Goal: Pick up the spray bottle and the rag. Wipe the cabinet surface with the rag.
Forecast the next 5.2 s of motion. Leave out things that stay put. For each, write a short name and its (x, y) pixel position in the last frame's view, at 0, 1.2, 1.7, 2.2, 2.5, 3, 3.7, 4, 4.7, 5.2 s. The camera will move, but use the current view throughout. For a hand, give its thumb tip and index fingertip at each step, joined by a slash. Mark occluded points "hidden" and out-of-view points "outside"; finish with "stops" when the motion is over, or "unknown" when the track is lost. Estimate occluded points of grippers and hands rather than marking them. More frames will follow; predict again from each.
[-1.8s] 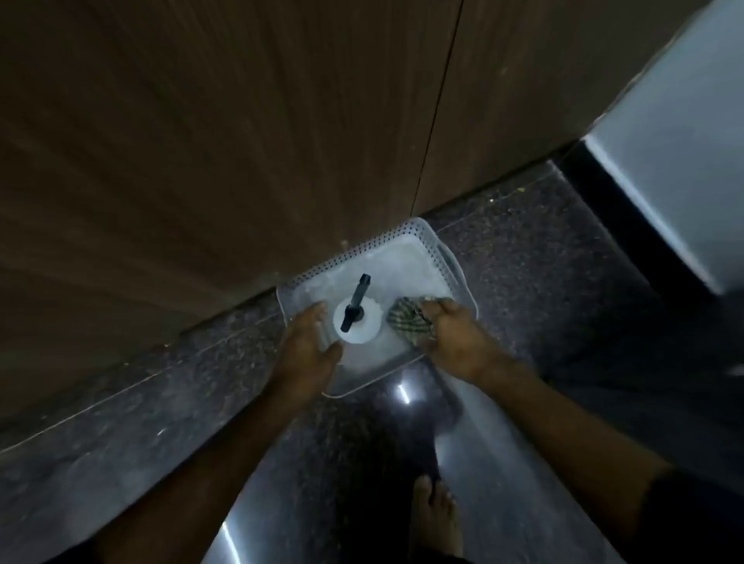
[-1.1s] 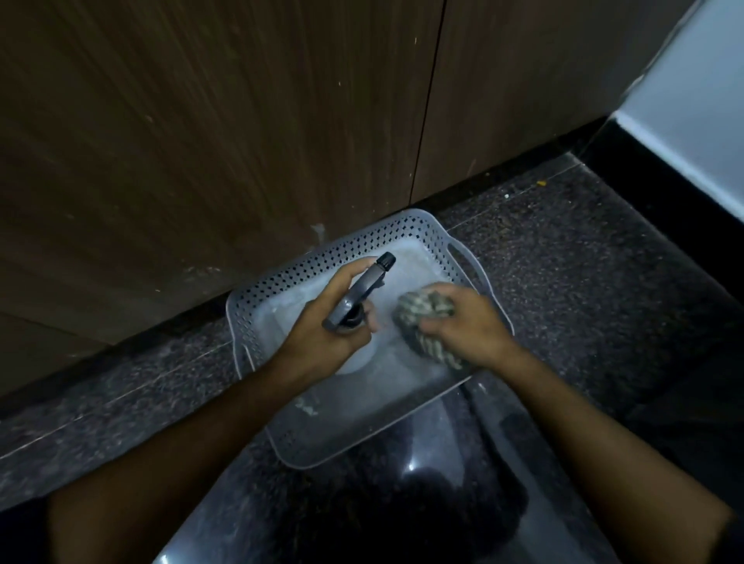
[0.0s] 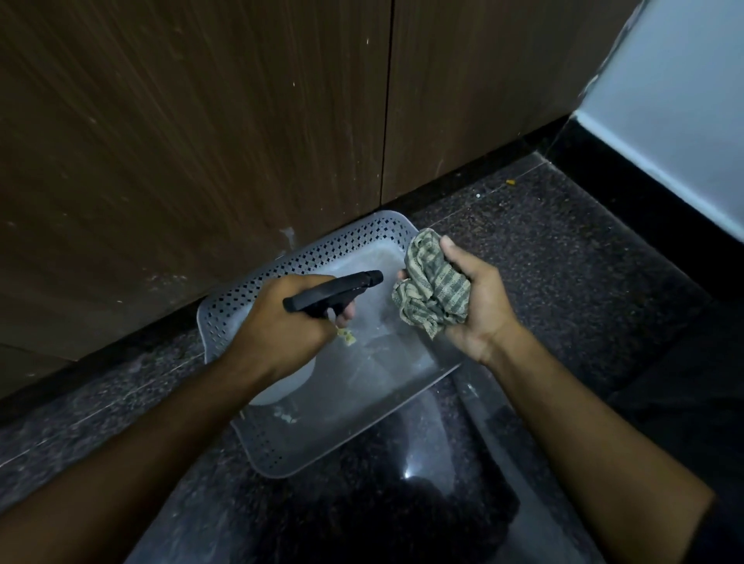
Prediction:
white spray bottle with black trigger: (295, 345) (293, 351) (292, 359) (274, 351) (293, 348) (332, 333) stops
green checkered rag: (432, 285) (438, 275) (438, 277) (431, 280) (440, 279) (492, 267) hidden hidden outside outside
left hand: (325, 325)/(350, 323) (315, 327)/(346, 325) (324, 342)/(343, 346) (305, 319)/(323, 313) (316, 331)/(334, 306) (324, 390)/(287, 357) unknown
right hand: (437, 239)/(409, 257) (444, 231)/(414, 247) (444, 233)/(415, 253) (439, 237)/(408, 255) (448, 236)/(418, 254) (497, 211)/(475, 224) unknown

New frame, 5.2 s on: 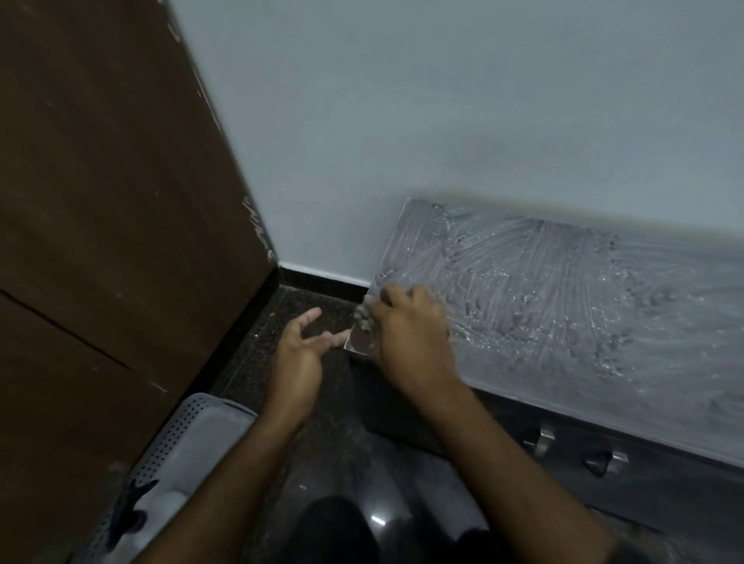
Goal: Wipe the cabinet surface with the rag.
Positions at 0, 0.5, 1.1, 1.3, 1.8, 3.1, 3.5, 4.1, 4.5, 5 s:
green checkered rag: (371, 315) (339, 333) (488, 359) (501, 350) (515, 340) (537, 337) (490, 299) (523, 356) (612, 369) (608, 342)
left hand: (339, 333)/(325, 310) (315, 326)/(321, 307) (418, 334)/(427, 325) (445, 344)/(452, 335) (477, 332)/(475, 326) (457, 329)/(473, 314) (456, 330)/(472, 295) (467, 335)/(477, 317) (511, 350)/(528, 342) (510, 348)/(527, 342)
right hand: (370, 322)/(368, 296) (333, 341)/(328, 317) (487, 361)/(482, 333) (499, 343)/(494, 315) (519, 332)/(519, 306) (544, 332)/(546, 315) (501, 288)/(503, 278) (523, 365)/(532, 343) (614, 367)/(620, 356) (617, 333)/(621, 323)

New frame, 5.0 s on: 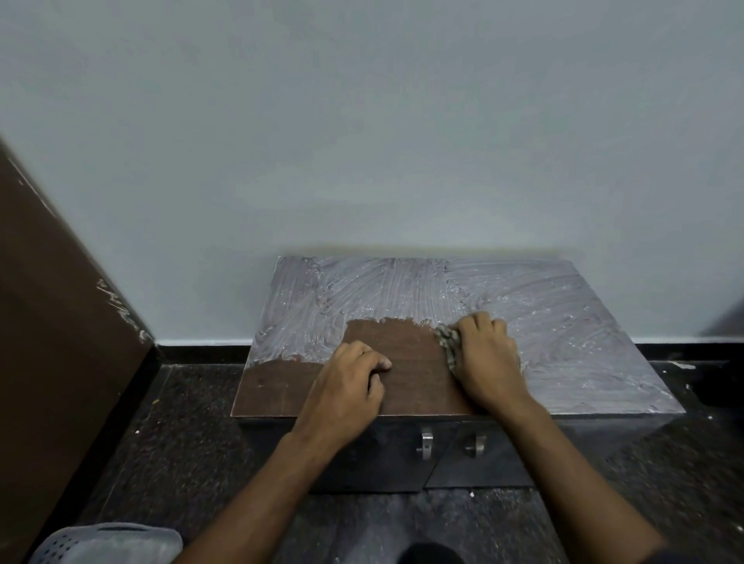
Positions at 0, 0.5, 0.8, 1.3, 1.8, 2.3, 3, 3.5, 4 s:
green checkered rag: (451, 347) (414, 351) (403, 355) (394, 346) (334, 346) (275, 334) (341, 346) (388, 345) (414, 343)
left hand: (378, 372)/(391, 363) (333, 384)/(359, 364) (313, 383)/(333, 369) (309, 389)/(324, 372) (253, 383)/(265, 360) (215, 354)/(225, 345) (266, 373)/(278, 361) (330, 356)/(338, 346) (348, 348)/(355, 336)
right hand: (454, 338)/(456, 329) (417, 350)/(413, 328) (408, 354)/(404, 321) (399, 341)/(398, 316) (342, 336)/(340, 315) (282, 328)/(281, 311) (347, 344)/(343, 313) (393, 341)/(390, 315) (424, 336)/(421, 311)

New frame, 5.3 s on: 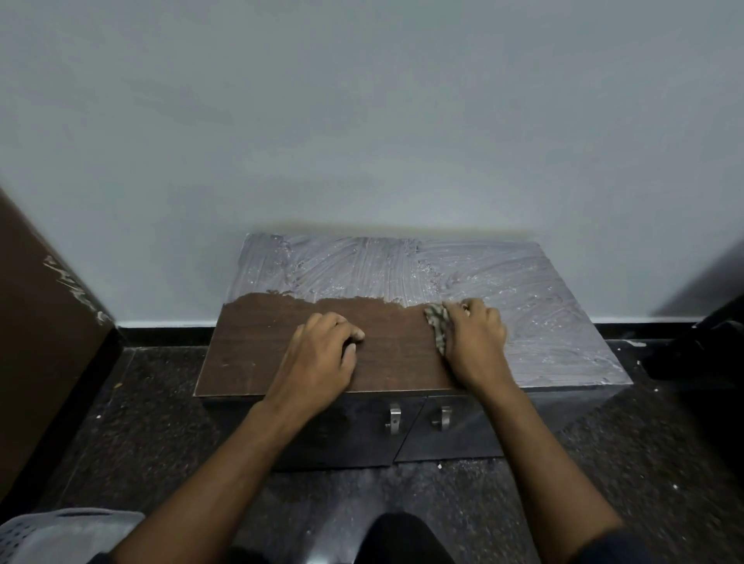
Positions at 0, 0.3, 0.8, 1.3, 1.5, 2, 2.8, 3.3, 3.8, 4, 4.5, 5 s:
green checkered rag: (439, 327) (397, 351) (386, 313) (362, 283) (375, 289) (370, 273) (302, 298) (253, 310) (231, 311) (218, 290) (247, 286) (323, 296)
left hand: (353, 344)/(363, 334) (370, 336)/(379, 322) (353, 323)/(360, 311) (329, 314)/(335, 302) (325, 314)/(330, 300) (279, 311)/(288, 298) (226, 324)/(231, 308) (197, 317)/(204, 301) (202, 302)/(208, 296) (199, 295)/(191, 285) (229, 302)/(219, 279) (289, 301)/(291, 285)
right hand: (447, 320)/(448, 301) (404, 351)/(398, 321) (393, 308)/(389, 289) (365, 283)/(365, 268) (380, 287)/(377, 268) (372, 272)/(377, 259) (308, 296)/(309, 280) (253, 308)/(251, 287) (225, 310)/(222, 293) (223, 287)/(219, 267) (246, 286)/(250, 273) (324, 297)/(321, 271)

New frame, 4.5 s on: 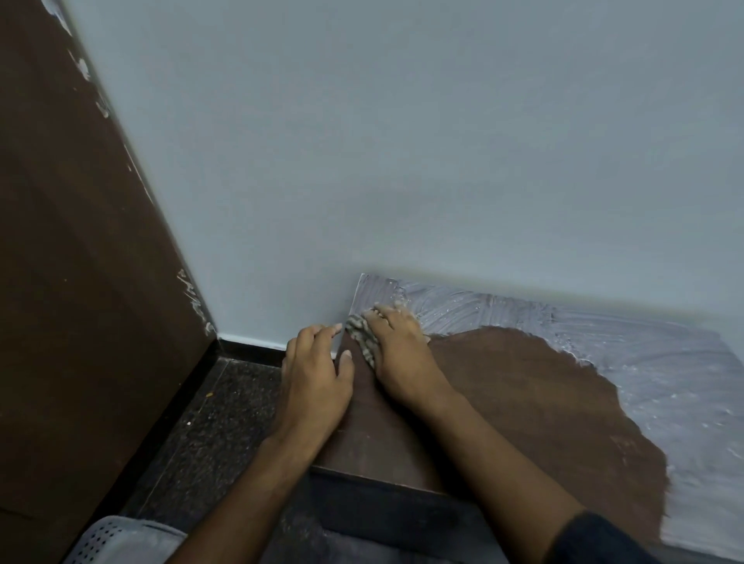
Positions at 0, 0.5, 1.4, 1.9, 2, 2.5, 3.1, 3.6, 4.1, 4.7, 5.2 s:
green checkered rag: (364, 337) (447, 365) (486, 361) (407, 370) (410, 394) (382, 385) (342, 460) (497, 495) (528, 411) (521, 305) (474, 296)
left hand: (346, 355)/(339, 327) (411, 366)/(413, 346) (368, 361)/(373, 342) (323, 360)/(321, 340) (324, 358)/(325, 344) (323, 354)/(332, 354) (331, 369)/(337, 351) (469, 427)/(478, 409) (517, 378)/(514, 350) (493, 333)/(494, 311) (461, 321)/(459, 299)
right hand: (365, 339)/(366, 321) (450, 367)/(446, 334) (494, 368)/(494, 336) (409, 372)/(408, 343) (417, 402)/(414, 364) (387, 388)/(381, 355) (334, 459)/(329, 416) (513, 499)/(489, 448) (531, 406)/(525, 370) (531, 306)/(527, 287) (483, 310)/(476, 287)

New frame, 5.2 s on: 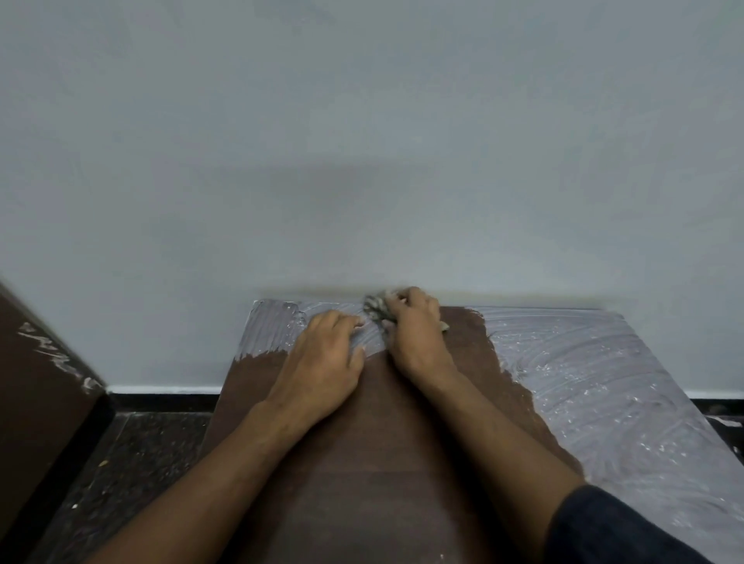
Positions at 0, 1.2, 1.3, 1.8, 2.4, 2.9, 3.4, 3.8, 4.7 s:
green checkered rag: (381, 309) (361, 319) (328, 332) (304, 311) (245, 305) (248, 312) (253, 321) (311, 334) (256, 308)
left hand: (363, 344)/(361, 317) (293, 362)/(297, 338) (298, 356)/(298, 332) (260, 340)/(249, 312) (238, 352)/(221, 323) (247, 363)/(213, 320) (213, 354)/(210, 331) (236, 356)/(242, 336) (228, 352)/(235, 337)
right hand: (392, 323)/(384, 298) (369, 328)/(369, 296) (333, 346)/(334, 310) (314, 317)/(316, 290) (252, 310)/(257, 287) (257, 319)/(258, 292) (266, 326)/(260, 296) (316, 335)/(308, 307) (264, 320)/(270, 293)

